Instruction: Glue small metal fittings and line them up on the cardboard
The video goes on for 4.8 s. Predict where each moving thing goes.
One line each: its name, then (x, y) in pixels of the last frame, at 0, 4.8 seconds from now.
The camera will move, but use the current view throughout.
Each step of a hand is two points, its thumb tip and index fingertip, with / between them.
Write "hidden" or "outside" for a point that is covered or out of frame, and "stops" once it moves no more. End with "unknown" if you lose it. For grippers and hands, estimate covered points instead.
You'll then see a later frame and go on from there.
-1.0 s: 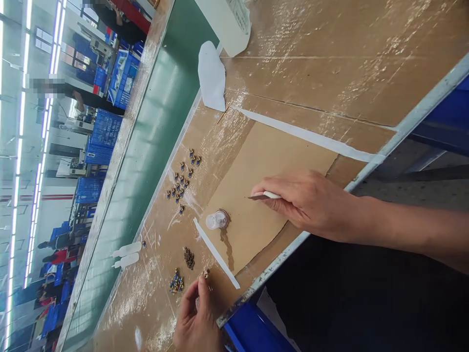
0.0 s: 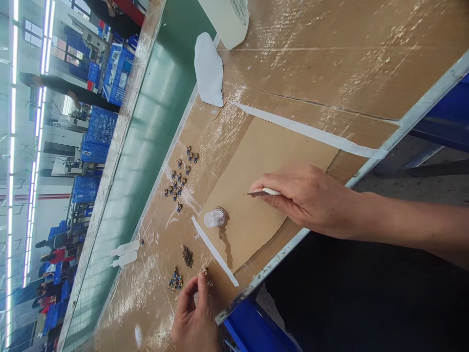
white-handled knife: (265, 192) (277, 288)
small brass fitting: (205, 271) (197, 291)
left hand: (200, 274)/(194, 276) (192, 302)/(191, 293)
right hand: (257, 196)/(255, 196) (245, 341)/(242, 306)

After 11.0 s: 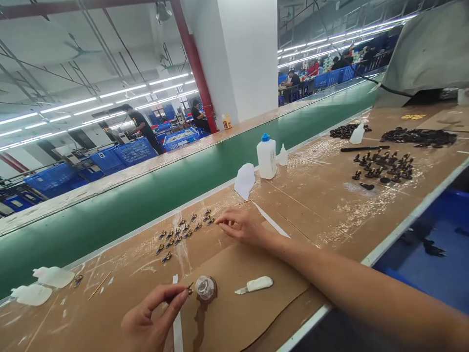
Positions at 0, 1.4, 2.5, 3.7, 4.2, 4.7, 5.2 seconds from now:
small brass fitting: (190, 287) (202, 275) (202, 276) (204, 280) (165, 322) (121, 337) outside
left hand: (187, 288)/(182, 289) (200, 275)/(200, 284) (200, 277)/(199, 287) (207, 279)/(202, 289) (161, 319)/(161, 320) (121, 337)/(111, 342) outside

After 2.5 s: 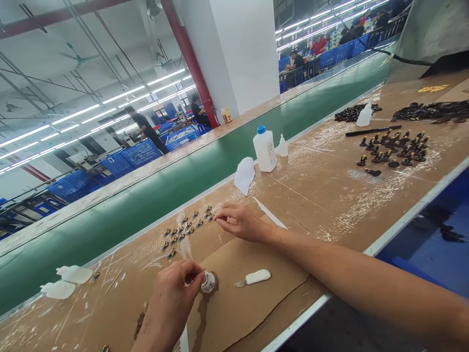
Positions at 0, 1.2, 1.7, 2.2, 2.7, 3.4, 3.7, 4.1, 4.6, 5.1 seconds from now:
small brass fitting: (203, 271) (204, 275) (169, 314) (134, 326) outside outside outside stops
left hand: (200, 272)/(200, 281) (206, 274)/(203, 283) (164, 312)/(165, 312) (133, 326)/(126, 331) outside outside outside outside outside outside
right hand: (219, 220)/(216, 223) (220, 219)/(217, 223) (219, 221)/(216, 224) (219, 222)/(215, 225) (218, 225)/(216, 228) outside outside/(154, 338) outside outside outside

